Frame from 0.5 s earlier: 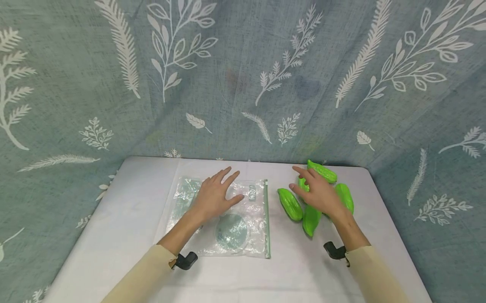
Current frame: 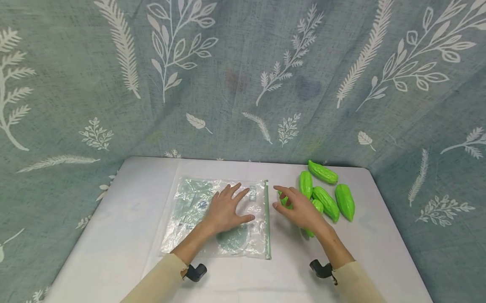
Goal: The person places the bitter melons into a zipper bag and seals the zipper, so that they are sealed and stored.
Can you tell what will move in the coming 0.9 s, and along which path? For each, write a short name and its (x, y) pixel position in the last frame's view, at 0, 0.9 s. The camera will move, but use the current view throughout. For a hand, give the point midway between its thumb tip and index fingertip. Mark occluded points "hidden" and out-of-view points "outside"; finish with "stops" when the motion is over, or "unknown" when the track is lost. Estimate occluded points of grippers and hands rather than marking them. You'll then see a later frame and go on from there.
left hand: (238, 202) (237, 213)
right hand: (259, 195) (252, 207)

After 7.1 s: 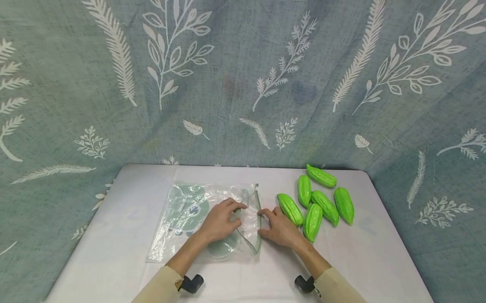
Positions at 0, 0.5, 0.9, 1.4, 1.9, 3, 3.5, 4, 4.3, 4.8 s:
left hand: (229, 212) (221, 212) (215, 208) (213, 208) unknown

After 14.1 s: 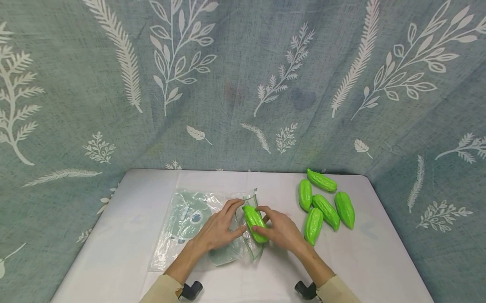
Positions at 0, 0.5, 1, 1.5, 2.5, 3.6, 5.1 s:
green bitter melon: (255, 224) (252, 225) (250, 224) (247, 225) (244, 225) stops
right hand: (241, 217) (237, 219) (237, 219) (236, 220) (234, 220) (231, 221) (258, 211)

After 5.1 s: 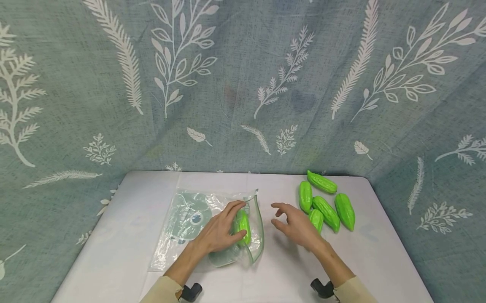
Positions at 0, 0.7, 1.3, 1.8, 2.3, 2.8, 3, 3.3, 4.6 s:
right hand: (258, 212) (290, 203) (311, 198) (323, 198) (332, 200) stops

